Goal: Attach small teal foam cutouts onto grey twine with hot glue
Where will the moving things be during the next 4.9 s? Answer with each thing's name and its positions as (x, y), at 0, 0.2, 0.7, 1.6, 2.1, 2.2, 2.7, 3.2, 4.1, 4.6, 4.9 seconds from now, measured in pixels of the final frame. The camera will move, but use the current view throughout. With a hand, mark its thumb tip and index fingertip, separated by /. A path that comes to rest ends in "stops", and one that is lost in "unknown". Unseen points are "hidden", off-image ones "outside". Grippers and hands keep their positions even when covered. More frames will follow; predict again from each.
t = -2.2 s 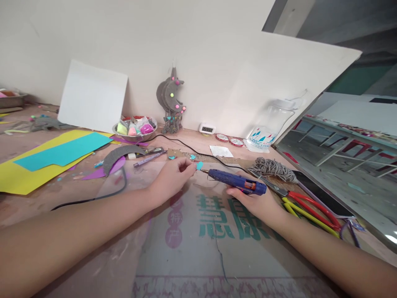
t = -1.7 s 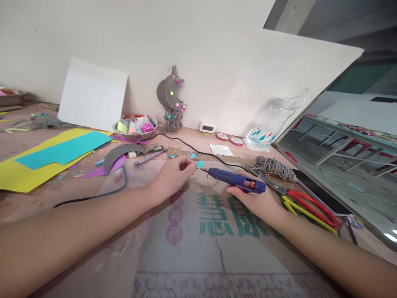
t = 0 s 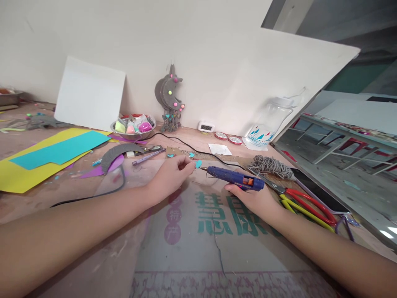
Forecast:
blue hot glue gun: (236, 178) (236, 178) (236, 178) (237, 175) (250, 143) (244, 139) (236, 144) stops
small teal foam cutout: (198, 164) (198, 165) (198, 164) (198, 165) (200, 164) (199, 164) (197, 160) (195, 159) (198, 163) (202, 172) (204, 175)
short piece of grey twine: hidden hidden hidden (214, 183) (214, 183) (214, 183) (214, 183) (219, 183) (227, 184) (221, 181) (221, 182)
left hand: (196, 164)/(190, 173) (195, 164)/(190, 173) (196, 164)/(190, 173) (196, 164)/(190, 173) (196, 164)/(191, 173) (196, 164)/(191, 173) (193, 160)/(190, 170) (191, 158)/(189, 168) (194, 162)/(190, 172) (197, 171)/(192, 179) (197, 174)/(194, 182)
right hand: (225, 183)/(231, 183) (224, 184)/(230, 183) (225, 182)/(229, 179) (225, 181)/(227, 176) (243, 146)/(242, 150) (237, 143)/(238, 146) (239, 139)/(247, 131) (207, 180)/(202, 173) (214, 182)/(207, 185) (214, 180)/(209, 180) (213, 180)/(209, 180)

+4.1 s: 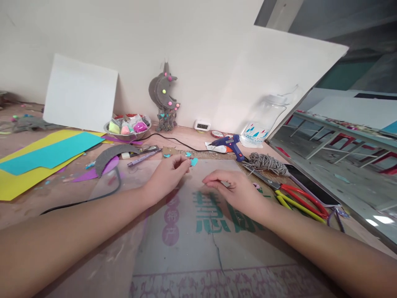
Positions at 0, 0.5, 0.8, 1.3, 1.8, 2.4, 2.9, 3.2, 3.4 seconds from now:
small teal foam cutout: (194, 162) (199, 171) (201, 174) (201, 176) stops
left hand: (191, 162)/(187, 172) (194, 170)/(189, 179) (194, 174)/(191, 182) (194, 174)/(192, 183) (195, 176)/(194, 184) (196, 176)/(196, 184) (205, 185)/(196, 187) (203, 184)/(197, 187) (200, 184)/(196, 189)

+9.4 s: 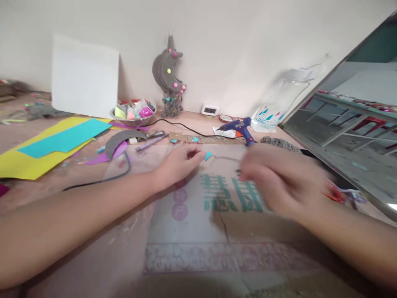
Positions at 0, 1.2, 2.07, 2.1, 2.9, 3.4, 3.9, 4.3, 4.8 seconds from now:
short piece of grey twine: (225, 158) (216, 150) hidden hidden (214, 149) stops
right hand: (247, 169)/(248, 190) (217, 146)/(215, 159) (211, 154)/(212, 157) (211, 154)/(212, 158) (213, 153)/(212, 160) (214, 151)/(213, 161) (218, 148)/(221, 155) (216, 148)/(220, 157) (215, 148)/(215, 158)

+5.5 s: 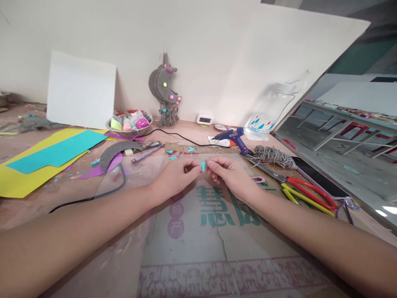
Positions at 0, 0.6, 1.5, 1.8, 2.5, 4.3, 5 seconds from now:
right hand: (207, 163)/(209, 172) (206, 167)/(205, 168) (207, 164)/(210, 174) (206, 166)/(208, 174) (206, 164)/(209, 173) (222, 148)/(224, 158) unknown

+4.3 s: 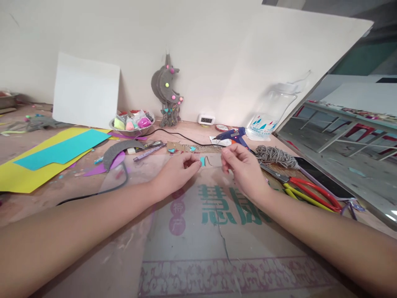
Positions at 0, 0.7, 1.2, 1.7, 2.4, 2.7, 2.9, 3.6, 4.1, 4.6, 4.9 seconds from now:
left hand: (200, 164)/(198, 171) (200, 164)/(199, 170) (202, 165)/(200, 172) (202, 168)/(201, 175) (201, 165)/(201, 172) (202, 168)/(202, 174) (202, 168)/(202, 174) (201, 168)/(201, 174) (202, 167)/(200, 173) (204, 167)/(204, 171) (205, 169)/(206, 170)

